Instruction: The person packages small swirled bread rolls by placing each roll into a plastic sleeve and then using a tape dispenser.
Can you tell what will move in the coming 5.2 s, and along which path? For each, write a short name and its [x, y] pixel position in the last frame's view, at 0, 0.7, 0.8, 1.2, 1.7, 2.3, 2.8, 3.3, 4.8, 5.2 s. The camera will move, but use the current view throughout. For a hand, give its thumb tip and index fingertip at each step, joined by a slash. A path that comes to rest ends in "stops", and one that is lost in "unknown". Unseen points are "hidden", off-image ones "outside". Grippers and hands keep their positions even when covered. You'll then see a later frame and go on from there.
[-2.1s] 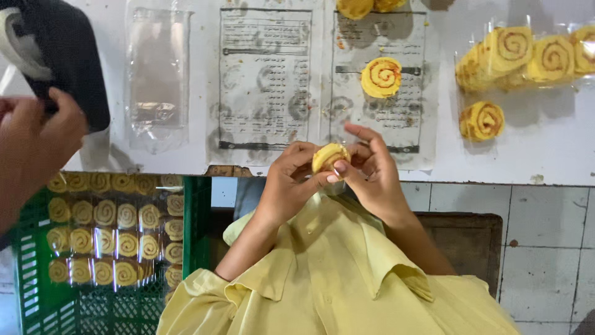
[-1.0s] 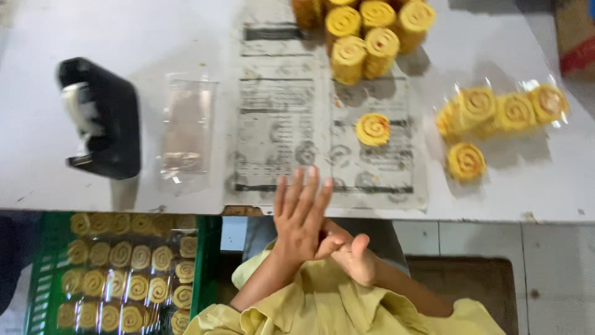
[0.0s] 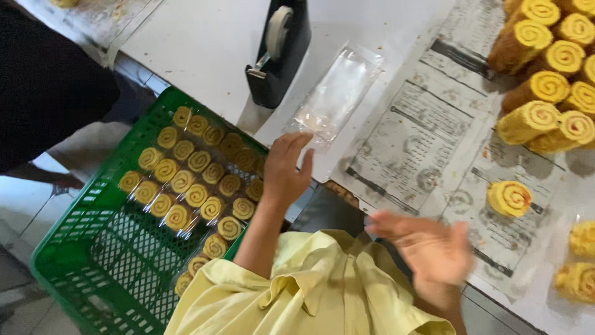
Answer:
swirled bread roll: [509, 197] [509, 197] [509, 197] [509, 197] [509, 197] [509, 197] [509, 197] [514, 200] [523, 199] [524, 200]
clear plastic sleeve: hidden [343, 94] [343, 94] [345, 97] [331, 129] [378, 202] [420, 235] [418, 221] [421, 217] [423, 217]
left hand: [320, 152]/[316, 134] [325, 142]/[331, 133] [329, 142]/[332, 134] [327, 141]/[317, 150] [327, 143]/[315, 142] [367, 186]/[374, 187] [400, 220]/[432, 211] [402, 198]/[434, 199] stops
right hand: [464, 228]/[385, 218] [470, 205]/[409, 184] [461, 203]/[402, 184] [464, 202]/[402, 190] [494, 213]/[416, 193] [430, 222]/[395, 199] [466, 231]/[467, 227] [502, 216]/[521, 177] [530, 214]/[515, 188] [531, 211]/[514, 185]

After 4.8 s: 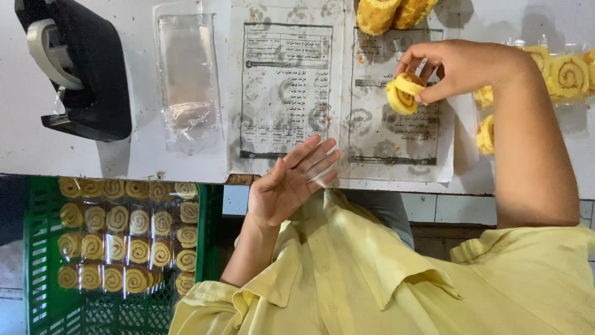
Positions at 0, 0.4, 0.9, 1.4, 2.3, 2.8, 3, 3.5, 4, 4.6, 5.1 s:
swirled bread roll: [408, 87] [409, 88] [407, 89] [410, 83] [384, 86] [388, 88] [392, 87] [392, 85] [343, 148] [329, 158] [325, 157]
left hand: [282, 160]/[318, 139] [283, 160]/[319, 139] [282, 158]/[320, 139] [279, 159]/[318, 139] [277, 157]/[312, 136] [277, 164]/[310, 139] [275, 166]/[310, 139] [276, 164]/[309, 138] [279, 169]/[310, 135] [276, 170]/[310, 148] [306, 179]/[319, 137]
right hand: [419, 99]/[397, 80] [417, 96]/[395, 78] [412, 96]/[390, 79] [419, 92]/[395, 70] [405, 108]/[372, 65] [367, 90]/[425, 56] [380, 99]/[423, 53] [375, 99]/[416, 54] [334, 170]/[372, 109] [316, 180]/[362, 127] [311, 181]/[358, 129]

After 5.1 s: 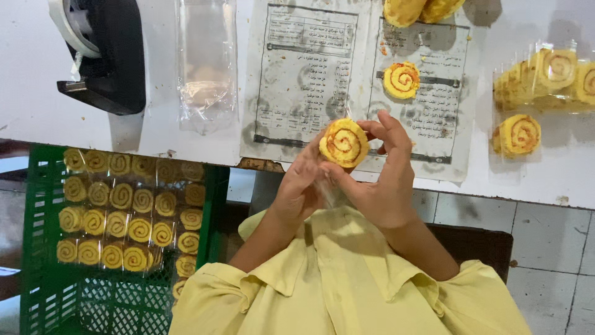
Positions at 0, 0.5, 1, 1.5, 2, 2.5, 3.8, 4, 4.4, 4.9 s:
swirled bread roll: [344, 143] [329, 147] [331, 155] [213, 145] [251, 148] [311, 164] [333, 164] [330, 161] [344, 162] [337, 174]
clear plastic sleeve: [330, 167] [326, 156] [330, 159] [213, 149] [253, 150] [312, 168] [333, 167] [331, 167] [344, 164] [337, 174]
left hand: [323, 164]/[337, 124] [312, 145]/[320, 128] [326, 155]/[325, 131] [207, 148]/[200, 124] [249, 152]/[242, 126] [307, 162]/[302, 130] [331, 171]/[333, 140] [318, 165]/[323, 133] [330, 176]/[317, 129] [336, 181]/[335, 164]
right hand: [327, 167]/[383, 116] [330, 168]/[363, 117] [335, 162]/[363, 118] [331, 152]/[349, 126] [354, 159]/[356, 145] [371, 142]/[361, 155] [329, 213]/[341, 188] [374, 176]/[369, 153] [341, 178]/[344, 162] [365, 172]/[354, 158]

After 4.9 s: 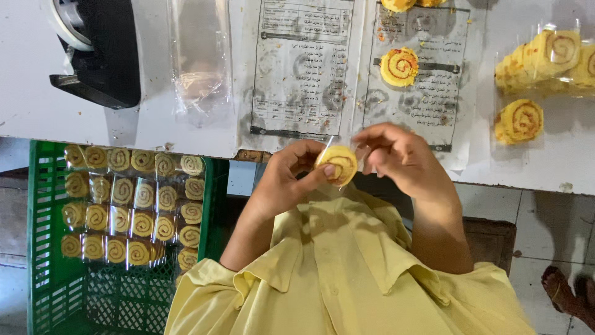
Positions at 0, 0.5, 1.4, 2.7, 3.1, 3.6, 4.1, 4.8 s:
swirled bread roll: [337, 165] [289, 141] [275, 137] [298, 135] [250, 144] [120, 202] [117, 201] [126, 199]
clear plastic sleeve: [337, 165] [289, 139] [275, 137] [298, 133] [252, 146] [122, 202] [118, 201] [127, 198]
piece of clear tape: hidden hidden hidden hidden hidden hidden [67, 65] [128, 120]
left hand: [336, 172]/[334, 154] [283, 145]/[282, 139] [268, 139]/[269, 132] [292, 136]/[291, 129] [240, 147]/[239, 144] [108, 211]/[113, 199] [105, 209]/[109, 196] [116, 208]/[118, 196]
right hand: [364, 161]/[353, 148] [385, 119]/[428, 133] [384, 138]/[430, 133] [473, 145]/[496, 150] [394, 73]/[428, 100] [60, 77]/[82, 77] [58, 62]/[71, 63] [118, 96]/[124, 104]

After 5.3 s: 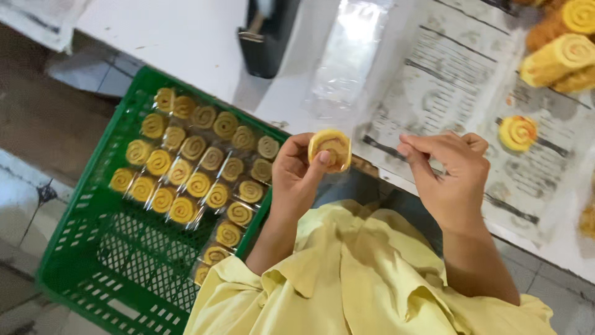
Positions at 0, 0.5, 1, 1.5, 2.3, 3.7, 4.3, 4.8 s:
swirled bread roll: [329, 151] [411, 174] [434, 188] [446, 194] outside outside outside outside
clear plastic sleeve: [329, 152] [413, 176] [433, 190] [447, 192] outside outside outside outside
piece of clear tape: [398, 149] [478, 200] [481, 202] hidden hidden hidden hidden hidden
left hand: [323, 153]/[319, 140] [433, 177]/[428, 164] [466, 193]/[460, 179] [475, 196]/[469, 183] [547, 237]/[554, 215] outside [561, 153]/[565, 92] [507, 191]/[511, 127]
right hand: [403, 142]/[402, 142] [477, 206]/[547, 141] [482, 203]/[535, 142] [526, 219]/[535, 157] outside outside [573, 236]/[498, 177] [501, 124]/[481, 82]

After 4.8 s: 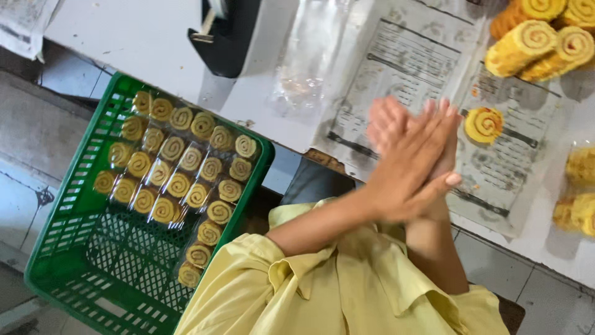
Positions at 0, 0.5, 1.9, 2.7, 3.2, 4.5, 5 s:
clear plastic sleeve: [311, 51] [311, 51] [339, 169] [402, 171] [402, 157] stops
left hand: [453, 186]/[455, 121] [302, 127]/[297, 115] [331, 168]/[332, 154] [368, 170]/[411, 135] [382, 167]/[410, 137] [371, 158]/[405, 134] [371, 154]/[404, 134]
right hand: [448, 119]/[425, 77] [532, 138]/[457, 100] [407, 205]/[394, 124] [446, 170]/[448, 160] [467, 134]/[514, 127] [461, 142]/[494, 125] [461, 141]/[494, 114]

